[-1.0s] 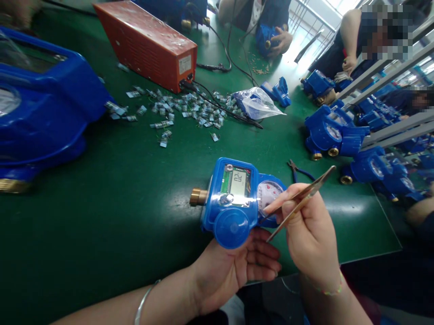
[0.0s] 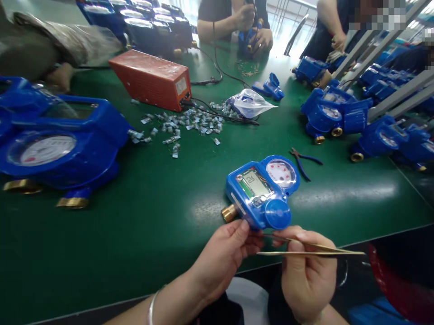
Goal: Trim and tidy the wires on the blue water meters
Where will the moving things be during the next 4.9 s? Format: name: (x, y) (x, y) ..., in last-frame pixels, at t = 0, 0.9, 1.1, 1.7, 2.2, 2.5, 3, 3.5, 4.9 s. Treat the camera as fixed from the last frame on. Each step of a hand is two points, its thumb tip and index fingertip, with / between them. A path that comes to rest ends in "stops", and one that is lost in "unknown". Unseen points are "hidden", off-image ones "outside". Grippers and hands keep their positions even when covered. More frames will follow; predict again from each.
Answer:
blue water meter with LCD: (261, 190) (267, 188) (268, 189) (270, 190) (272, 191) (271, 189) stops
metal tweezers: (312, 250) (315, 252) (310, 260) (313, 251) (309, 257) (312, 231) (321, 238) (302, 273) (317, 241)
left hand: (250, 219)/(263, 232) (263, 221)/(276, 230) (262, 223)/(276, 228) (264, 223)/(279, 230) (264, 226)/(279, 233) (264, 220)/(278, 233) stops
right hand: (297, 245)/(302, 239) (291, 242)/(299, 233) (290, 247)/(291, 238) (293, 242)/(291, 235) (287, 240)/(284, 234) (296, 229)/(293, 229) (303, 233)/(302, 228) (288, 249)/(283, 235) (301, 235)/(299, 232)

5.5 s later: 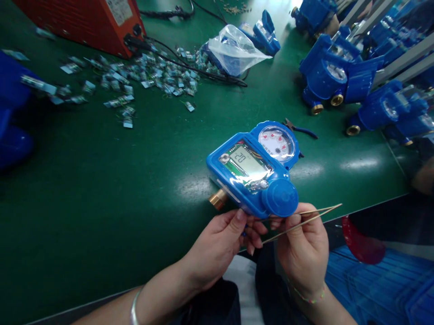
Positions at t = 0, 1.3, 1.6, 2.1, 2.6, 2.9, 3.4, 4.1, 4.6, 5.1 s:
blue water meter with LCD: (255, 170) (271, 180) (270, 174) stops
metal tweezers: (302, 219) (380, 152) (389, 240) (334, 280) (335, 257) (321, 231) (336, 256) (340, 261) (337, 269) (404, 281)
left hand: (248, 212)/(261, 224) (277, 219)/(273, 239) (282, 219)/(273, 239) (283, 219)/(274, 237) (280, 223)/(275, 238) (280, 221)/(279, 239) (278, 219)/(278, 239) (275, 218)/(281, 227) (278, 219)/(281, 230) (258, 215)/(263, 224)
right hand: (294, 218)/(288, 217) (375, 145)/(366, 146) (367, 231)/(370, 230) (303, 249)/(314, 239) (303, 243)/(298, 235) (306, 225)/(303, 224) (316, 244)/(320, 240) (317, 244)/(321, 242) (313, 251)/(316, 251) (341, 227)/(350, 230)

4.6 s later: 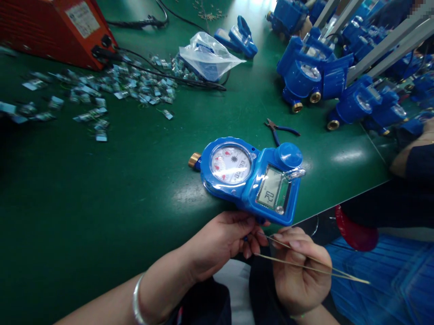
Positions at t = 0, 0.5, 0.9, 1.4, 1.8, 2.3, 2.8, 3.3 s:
blue water meter with LCD: (251, 178) (250, 180) (240, 178) stops
metal tweezers: (315, 265) (346, 276) (289, 190) (285, 185) (280, 195) (258, 182) (267, 176) (276, 169)
left hand: (260, 222)/(264, 232) (241, 221)/(248, 228) (230, 219)/(237, 232) (223, 210)/(234, 221) (224, 210)/(233, 221) (229, 218)/(237, 227) (231, 216)/(241, 227) (230, 210)/(239, 222)
right hand: (294, 250)/(295, 250) (298, 227)/(301, 232) (257, 192)/(244, 192) (251, 191)/(238, 193) (242, 197)/(226, 205) (239, 191)/(226, 201) (247, 187)/(232, 193) (252, 185)/(238, 189)

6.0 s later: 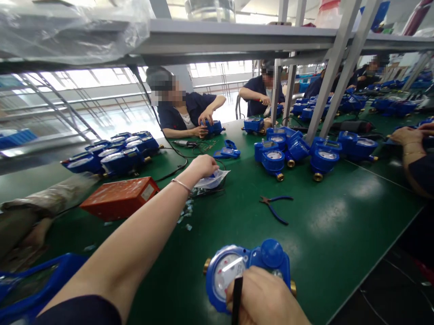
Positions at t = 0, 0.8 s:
blue water meter with LCD: (248, 274) (253, 286)
metal tweezers: (237, 300) (365, 272)
left hand: (223, 168)/(220, 168) outside/(222, 258)
right hand: (242, 301)/(232, 309) (349, 271)/(343, 265)

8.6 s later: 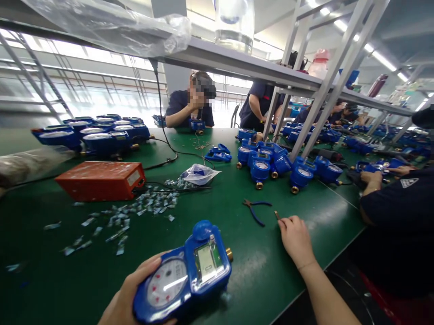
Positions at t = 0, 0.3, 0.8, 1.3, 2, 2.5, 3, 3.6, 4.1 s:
blue water meter with LCD: (184, 275) (194, 266) (197, 267) stops
metal tweezers: (278, 217) (279, 219) (282, 223) (285, 229) stops
blue-handled wire cutters: (256, 209) (256, 209) (262, 212) (262, 309) outside outside (249, 324) (248, 321) outside
left hand: (173, 306)/(161, 258) (178, 297)/(171, 246) (225, 324)/(225, 310) (231, 298)/(235, 296) (233, 311)/(235, 301) (229, 309)/(233, 308) (230, 305)/(234, 306) stops
right hand: (280, 222)/(280, 220) (250, 221)/(261, 201) (259, 219)/(263, 209) (271, 308)/(255, 315) outside outside (252, 322)/outside outside outside

